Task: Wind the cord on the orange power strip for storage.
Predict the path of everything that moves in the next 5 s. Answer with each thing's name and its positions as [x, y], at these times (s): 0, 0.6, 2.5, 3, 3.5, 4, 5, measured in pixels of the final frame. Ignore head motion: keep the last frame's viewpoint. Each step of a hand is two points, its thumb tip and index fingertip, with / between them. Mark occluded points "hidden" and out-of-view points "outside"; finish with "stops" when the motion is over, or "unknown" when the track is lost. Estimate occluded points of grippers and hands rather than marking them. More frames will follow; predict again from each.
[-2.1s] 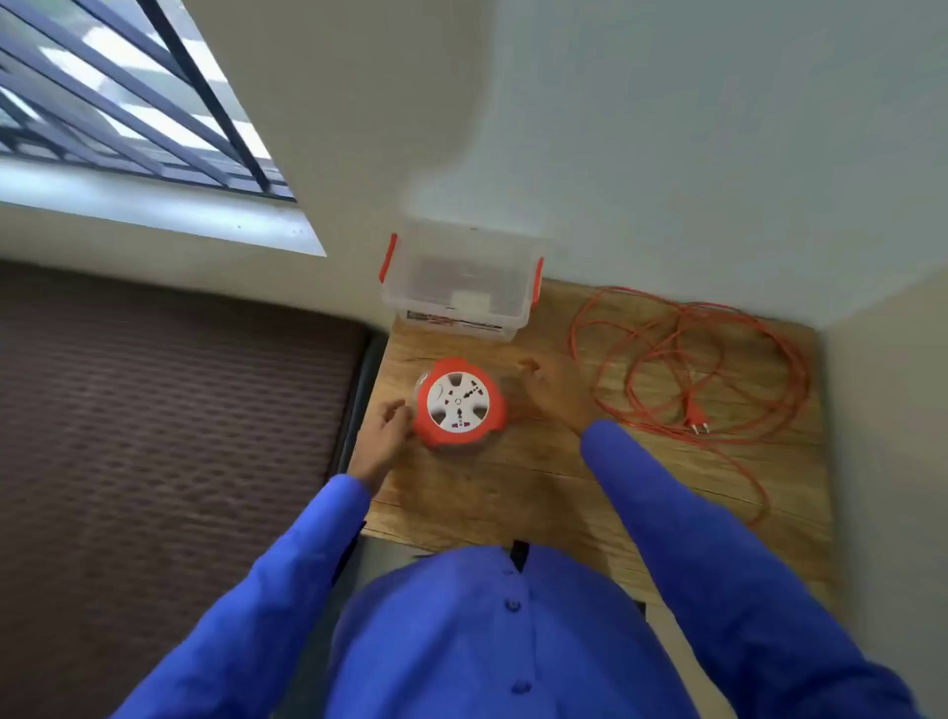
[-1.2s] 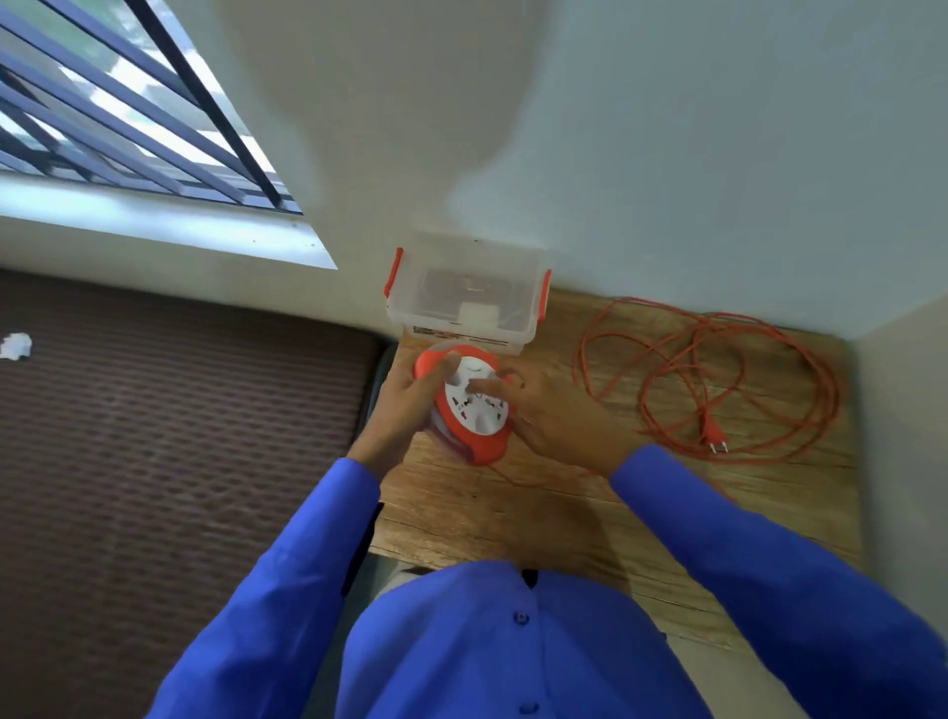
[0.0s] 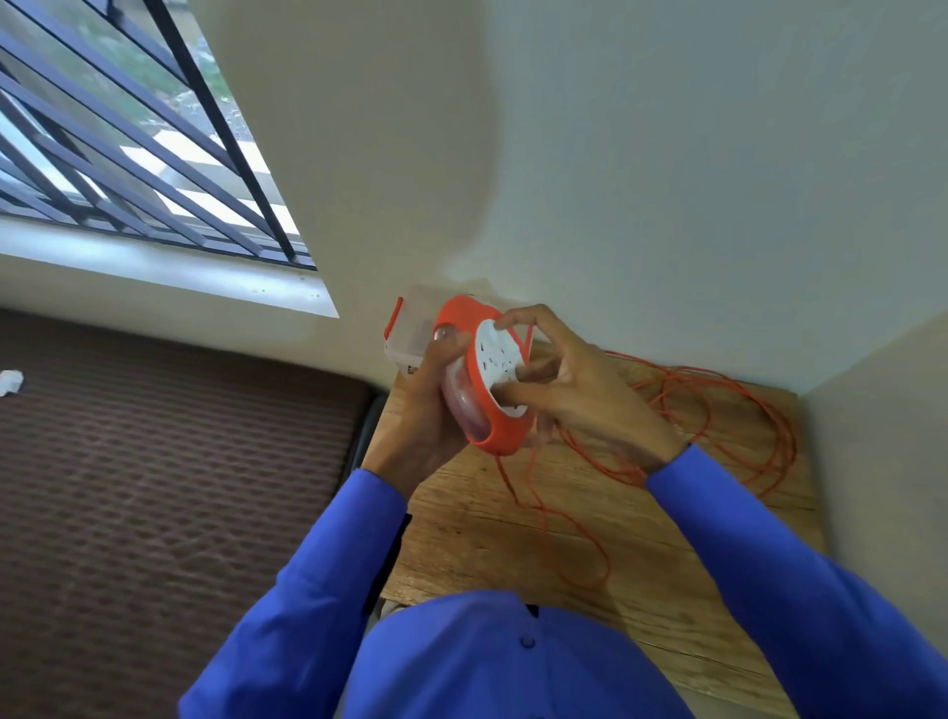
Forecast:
orange power strip reel with cord: [487, 374] [476, 375] [487, 390] [492, 400] [462, 361] [403, 313] [460, 346]
left hand: [479, 331]/[514, 330] [502, 373]/[487, 331] [468, 332]/[524, 366] [482, 340]/[531, 374] [425, 314]/[494, 320] [380, 282]/[432, 273] [445, 299]/[508, 295]
right hand: [495, 387]/[501, 332] [510, 363]/[507, 374] [545, 421]/[509, 415] unknown

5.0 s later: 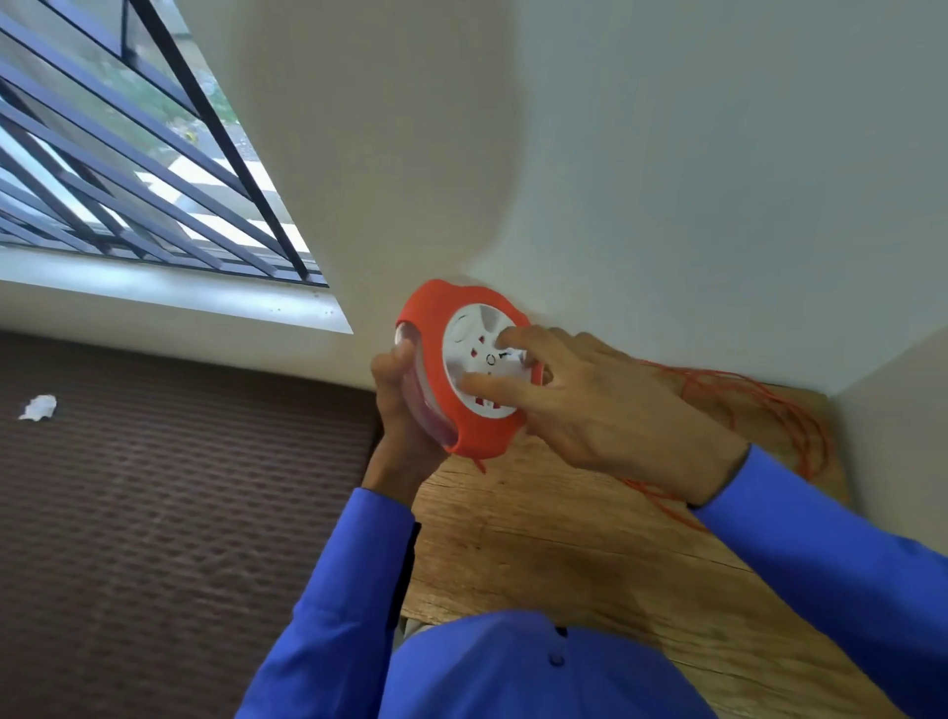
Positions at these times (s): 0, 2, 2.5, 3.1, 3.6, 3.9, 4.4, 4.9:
orange power strip reel with cord: [468, 368] hidden [502, 421] [482, 391] [497, 425] [510, 436] [492, 401] [518, 437]

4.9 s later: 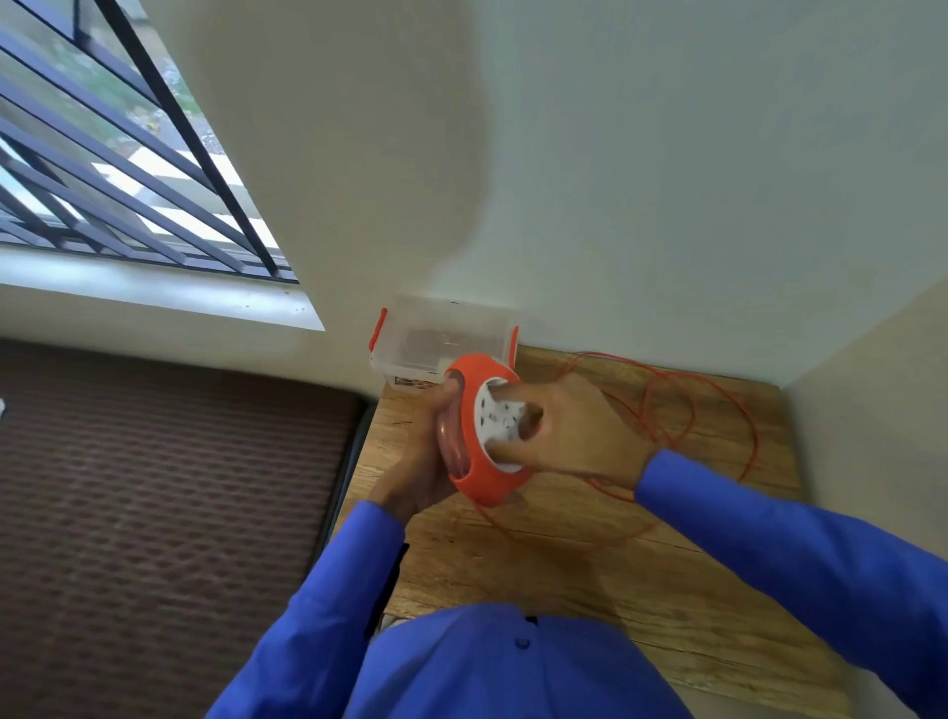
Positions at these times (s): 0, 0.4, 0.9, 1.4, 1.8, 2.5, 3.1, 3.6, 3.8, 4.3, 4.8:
orange power strip reel with cord: [487, 428] [463, 384] [482, 431] [473, 396] [472, 426] [490, 410] [468, 402] [488, 417] [493, 395] [464, 374] [484, 420]
left hand: [468, 377]/[522, 390] [471, 375]/[485, 358] [459, 371]/[518, 399] [483, 388]/[493, 366] [454, 368]/[513, 394] [517, 416]/[507, 392] [448, 368]/[486, 377] [469, 361]/[523, 381] [498, 368]/[526, 353] [480, 365]/[482, 334] [455, 359]/[514, 388]
right hand: [486, 437]/[484, 393] [488, 414]/[481, 439] [523, 456]/[473, 430] [498, 384]/[509, 436] [543, 460]/[496, 438] [494, 360]/[513, 408] [505, 436]/[488, 430] [511, 430]/[479, 397] [489, 384]/[492, 375] [494, 398]/[483, 407] [498, 434]/[473, 393]

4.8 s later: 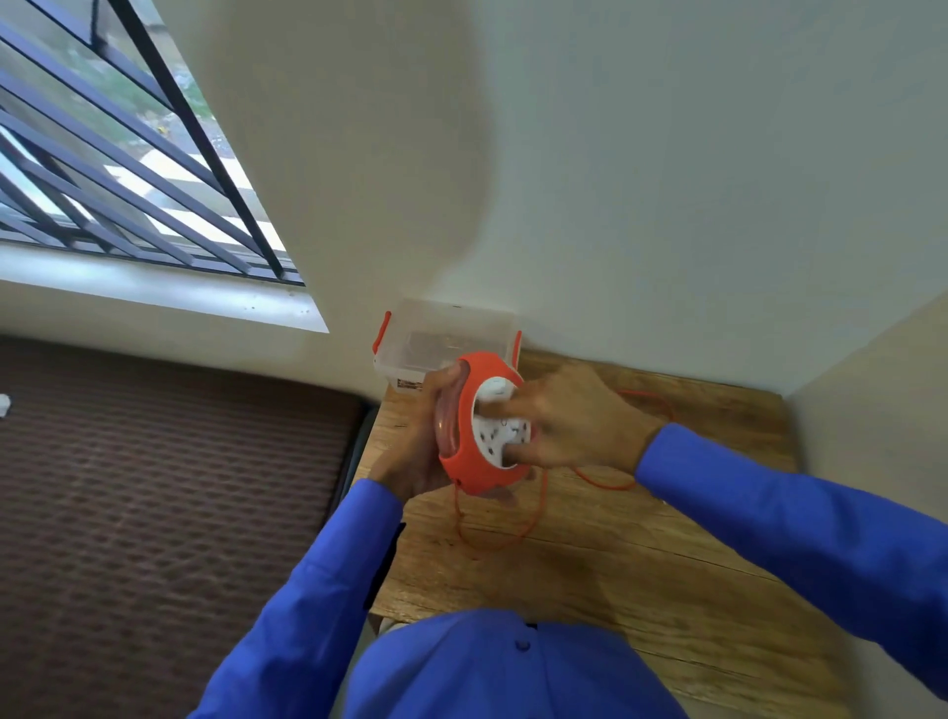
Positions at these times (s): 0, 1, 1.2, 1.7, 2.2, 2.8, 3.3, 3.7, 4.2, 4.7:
orange power strip reel with cord: [486, 422] [481, 429] [487, 401] [458, 391] [486, 435] [502, 392] [484, 430] [492, 443] [501, 415] [524, 443]
left hand: [458, 361]/[517, 391] [460, 369]/[516, 402] [484, 371]/[515, 358] [430, 337]/[498, 364] [471, 367]/[523, 419] [542, 443]/[487, 330] [470, 369]/[524, 394] [481, 386]/[532, 408] [540, 473]/[492, 344] [554, 500]/[514, 394]
right hand: [500, 436]/[475, 396] [531, 456]/[477, 440] [476, 378]/[485, 378] [497, 443]/[492, 437] [546, 439]/[493, 436] [502, 355]/[513, 406] [497, 468]/[496, 461] [505, 459]/[477, 416] [504, 371]/[517, 428] [511, 380]/[524, 429]

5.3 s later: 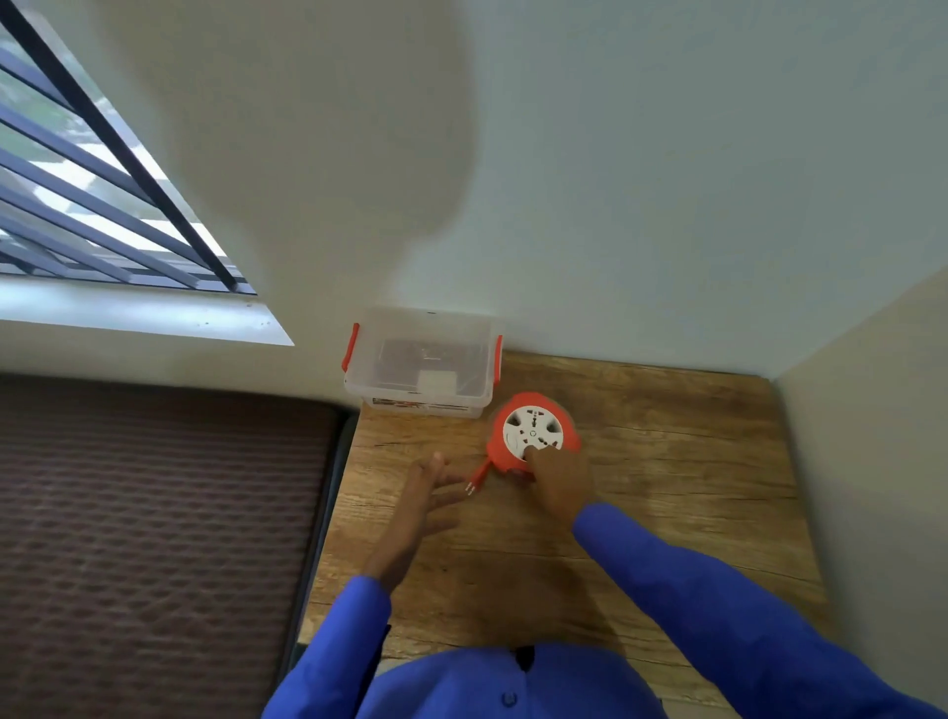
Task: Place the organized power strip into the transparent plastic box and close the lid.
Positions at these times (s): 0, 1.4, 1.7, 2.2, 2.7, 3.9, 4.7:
orange power strip reel with cord: [533, 434] [513, 424] [513, 424] [527, 430] [514, 477] [458, 352] [453, 350]
transparent plastic box lid: [424, 354] [425, 329] [414, 347] [374, 360] [304, 411] [322, 338] [452, 328]
left hand: [440, 454]/[451, 456] [374, 348]/[372, 351] [354, 346]/[367, 363] [321, 392]/[343, 397] [324, 467]/[343, 467] [328, 383]/[370, 389] [386, 340]/[377, 342]
right hand: [535, 466]/[534, 454] [504, 356]/[489, 355] [494, 320]/[478, 345] [522, 463]/[551, 402] [519, 482]/[528, 451] [472, 372]/[494, 350] [510, 352]/[515, 359]

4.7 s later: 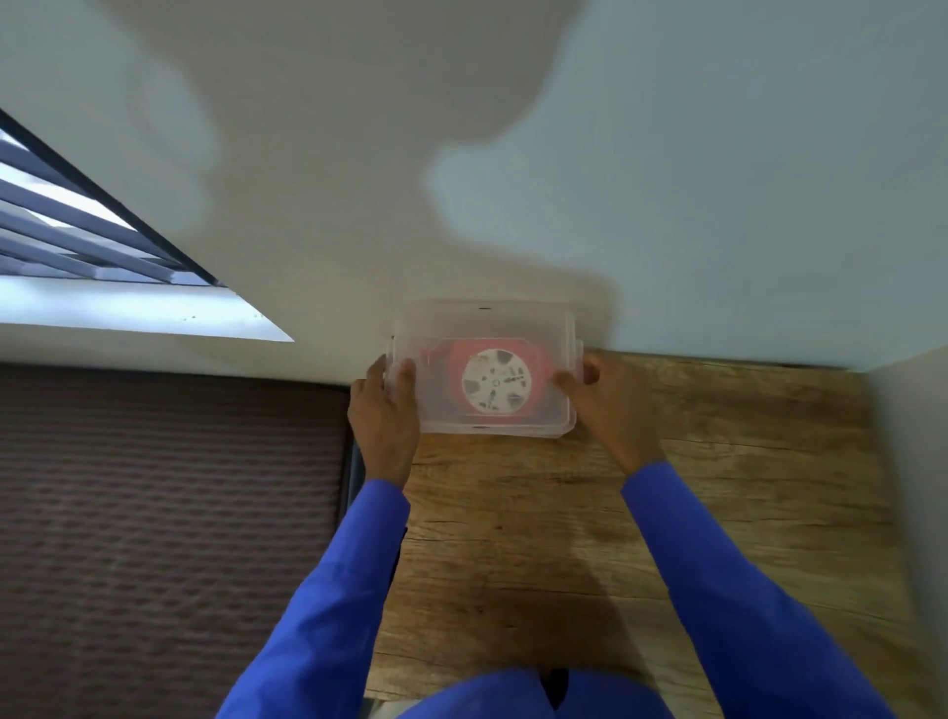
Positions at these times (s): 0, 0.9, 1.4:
transparent plastic box lid: [486, 366] [478, 373] [454, 370]
left hand: [400, 360]/[389, 356] [400, 355]/[420, 358] [374, 357]/[366, 372]
right hand: [555, 372]/[561, 380] [548, 371]/[549, 385] [535, 364]/[544, 389]

